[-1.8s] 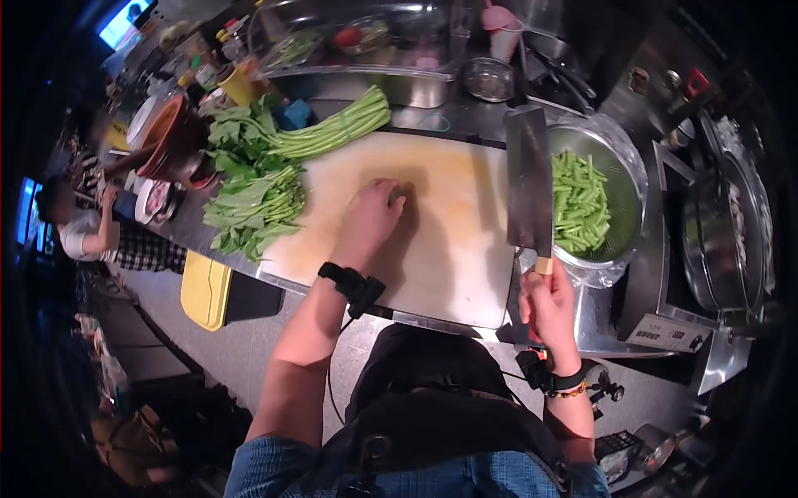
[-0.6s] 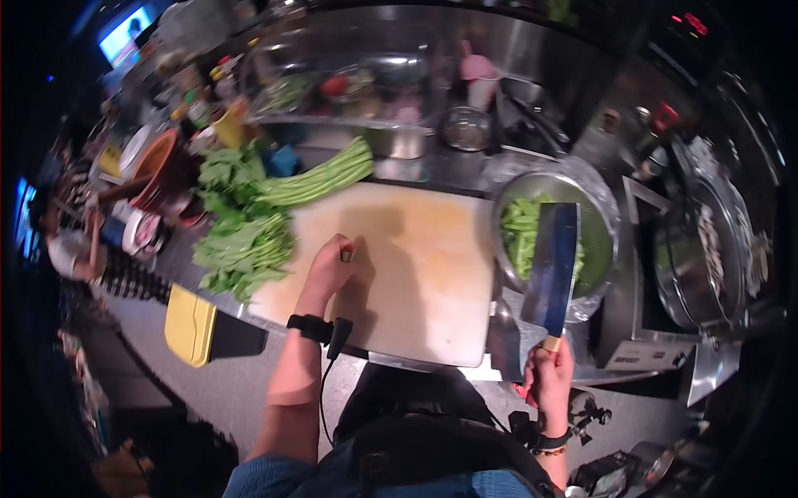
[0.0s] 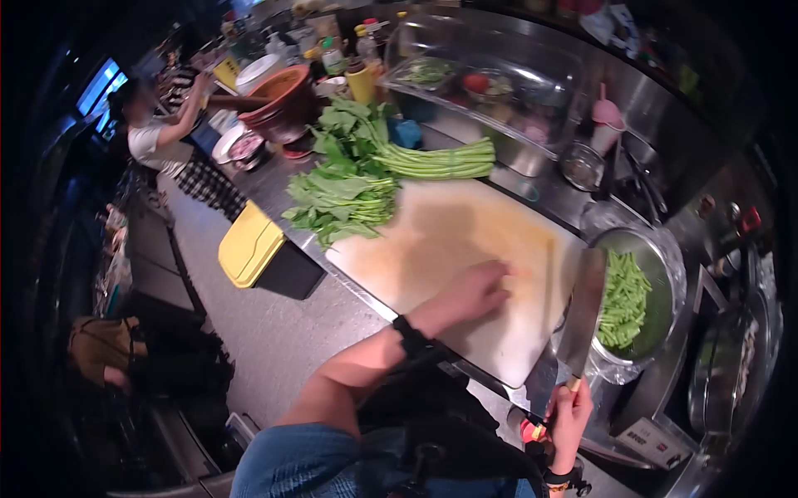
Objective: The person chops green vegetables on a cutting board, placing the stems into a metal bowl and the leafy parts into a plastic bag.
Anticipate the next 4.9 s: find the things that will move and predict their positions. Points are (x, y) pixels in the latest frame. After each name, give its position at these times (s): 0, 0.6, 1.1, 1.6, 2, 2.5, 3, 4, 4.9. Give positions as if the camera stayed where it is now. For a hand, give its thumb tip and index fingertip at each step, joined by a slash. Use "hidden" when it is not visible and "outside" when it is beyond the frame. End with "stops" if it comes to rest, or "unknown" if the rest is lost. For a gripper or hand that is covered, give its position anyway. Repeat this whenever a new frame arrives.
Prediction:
cleaver with red handle: (581, 321) (507, 253) (501, 253) stops
metal colander bowl of chopped stems: (627, 296) (627, 296) (627, 296) (624, 296) (634, 303) (604, 253) (560, 234) (570, 221) (570, 221)
bunch of leafy green tops: (343, 202) (334, 197) (348, 201) (354, 194) (350, 194) (348, 192) (338, 164) (353, 185) (387, 211)
clear plastic bag: (630, 364) (630, 364) (630, 364) (630, 364) (630, 364) (630, 364) (630, 364) (646, 305) (599, 357)
left hand: (507, 295)/(516, 270) (348, 235)/(351, 170) (351, 224)/(366, 183) (351, 221)/(367, 191) (353, 221)/(365, 194) (353, 215)/(358, 188) (323, 180)/(328, 155) (347, 208)/(361, 172) (409, 240)/(419, 206)
right hand: (561, 387)/(565, 371) (489, 298)/(498, 271) (469, 311)/(477, 285) (604, 342)/(588, 340) (610, 356)/(599, 347) (592, 321)/(583, 318) (556, 292)/(548, 292) (596, 357)/(612, 350) (484, 301)/(502, 279)

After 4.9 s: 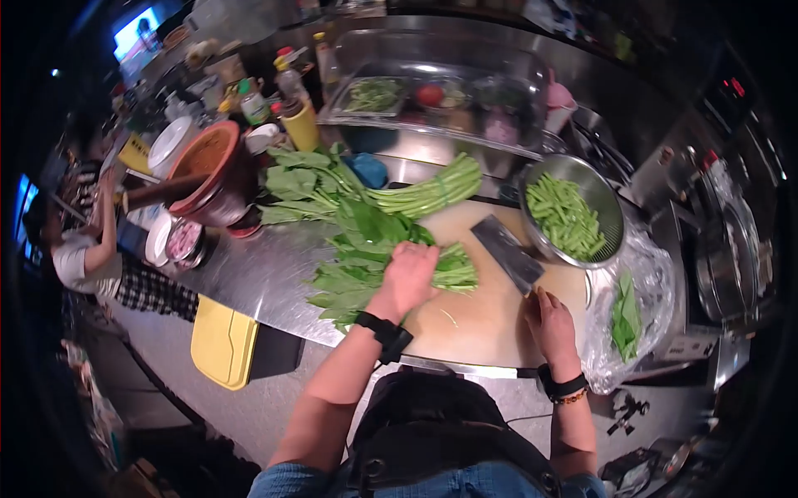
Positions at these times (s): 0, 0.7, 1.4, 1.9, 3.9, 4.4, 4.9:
right hand: (532, 314)/(540, 289) (527, 307)/(531, 288) (510, 315)/(522, 295) (509, 317)/(522, 299) unknown

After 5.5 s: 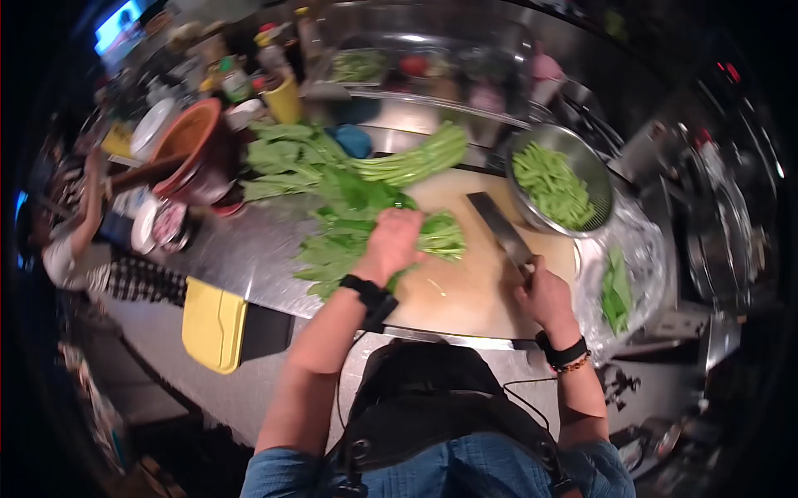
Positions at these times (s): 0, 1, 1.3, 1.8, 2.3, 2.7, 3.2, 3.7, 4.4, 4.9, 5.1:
cleaver with red handle: (505, 235) (476, 252) (471, 249) (468, 235) (493, 241) (508, 248) (467, 253) (463, 256) (449, 246) (461, 220) (441, 229)
bunch of leafy green tops: (374, 237) (427, 243) (427, 235) (430, 234) (447, 239) (444, 244) (449, 245) (441, 241) (435, 234) stops
left hand: (424, 255)/(417, 222) (443, 284)/(424, 216) (439, 273)/(425, 225) (439, 269)/(430, 235) (440, 262)/(434, 222) (437, 248)/(431, 177) (418, 261)/(409, 209) (428, 278)/(411, 230) (429, 280)/(413, 237) (424, 279)/(393, 205) (403, 276)/(376, 209)
right hand: (524, 286)/(532, 264) (495, 310)/(498, 290) (492, 306)/(498, 288) (482, 269)/(487, 267) (504, 281)/(506, 279) (516, 307)/(515, 298) (483, 296)/(486, 298) (488, 298)/(494, 295) (456, 270)/(464, 270) (479, 272)/(482, 273) (466, 285)/(468, 283)

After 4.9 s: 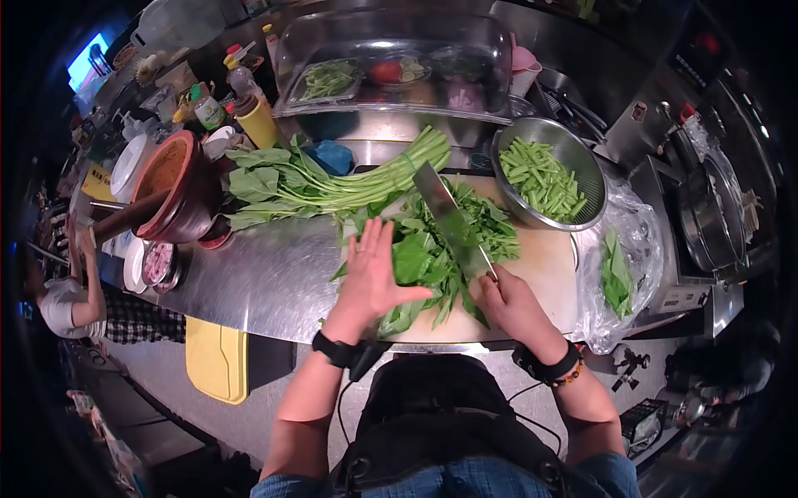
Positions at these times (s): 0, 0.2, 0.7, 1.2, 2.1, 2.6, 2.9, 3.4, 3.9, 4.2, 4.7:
cleaver with red handle: (456, 230) (437, 242) (423, 259) (415, 285) (500, 232) (502, 237) (505, 257) (503, 296) (462, 290) (475, 292) (580, 297)
bunch of leafy green tops: (426, 251) (425, 248) (427, 252) (428, 247) (446, 241) (439, 235) (442, 234) (449, 236) (425, 231) (441, 235) (574, 229)
left hand: (426, 293)/(385, 222) (404, 293)/(367, 227) (408, 302)/(368, 241) (403, 305)/(383, 274) (426, 257)/(397, 217) (471, 277)/(449, 215) (464, 277)/(443, 213) (465, 275)/(447, 212) (457, 266)/(455, 225) (463, 271)/(468, 226) (576, 282)/(605, 240)
right hand: (481, 281)/(484, 280) (469, 296)/(471, 293) (456, 310)/(462, 304) (449, 318)/(455, 310) (524, 283)/(526, 269) (513, 277)/(516, 274) (513, 287)/(515, 292) (508, 308)/(501, 313) (456, 306)/(455, 314) (468, 312)/(472, 322) (571, 321)/(570, 337)

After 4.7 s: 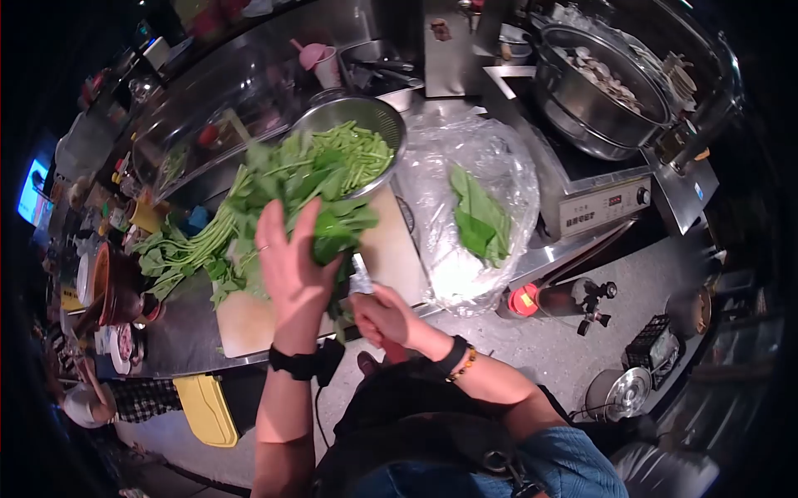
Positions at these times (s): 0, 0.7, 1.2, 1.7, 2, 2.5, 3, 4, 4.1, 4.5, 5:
cleaver with red handle: (358, 268) (510, 189) (523, 180) (526, 199) (550, 184) (290, 233) (269, 233) (276, 257) (272, 256) (277, 258) (270, 259)
bunch of leafy green tops: (303, 205) (465, 198) (466, 193) (454, 195) stops
left hand: (333, 256)/(315, 203) (472, 202)/(452, 169) (474, 202)/(463, 159) (515, 178)/(512, 167) (485, 190)/(487, 177) (239, 287)/(216, 277) (258, 254)/(230, 235) (212, 265)/(213, 255) (215, 264)/(216, 259) (218, 291)/(216, 290) (215, 295)/(214, 291)
right hand: (353, 298)/(363, 314) (523, 233)/(525, 225) (532, 220)/(531, 229) (530, 237)/(528, 245) (545, 251)/(542, 250) (330, 269)/(326, 245) (292, 251)/(289, 236) (301, 277)/(293, 261) stops

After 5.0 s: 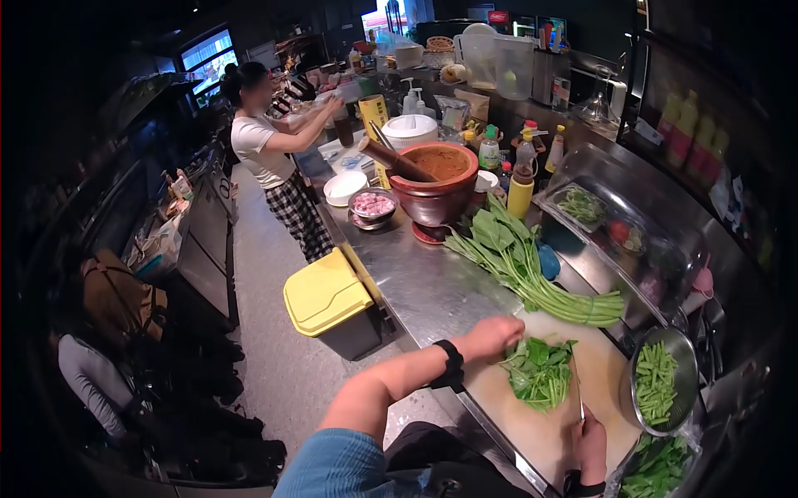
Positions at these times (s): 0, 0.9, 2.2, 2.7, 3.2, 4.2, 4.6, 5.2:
cleaver with red handle: (579, 388) (580, 384) (566, 375) (573, 421) (552, 381) (670, 489) (680, 494) hidden
left hand: (515, 339)/(517, 334) (534, 304)/(533, 281) (527, 371)/(532, 334) (530, 405)/(558, 358) (554, 383)/(555, 361) (658, 481)/(668, 465) (672, 479)/(678, 459) outside/(691, 474)
right hand: (579, 424)/(582, 406) (579, 420)/(585, 405) (567, 413)/(572, 395) (561, 453)/(551, 459) (526, 414)/(521, 417) outside outside unknown

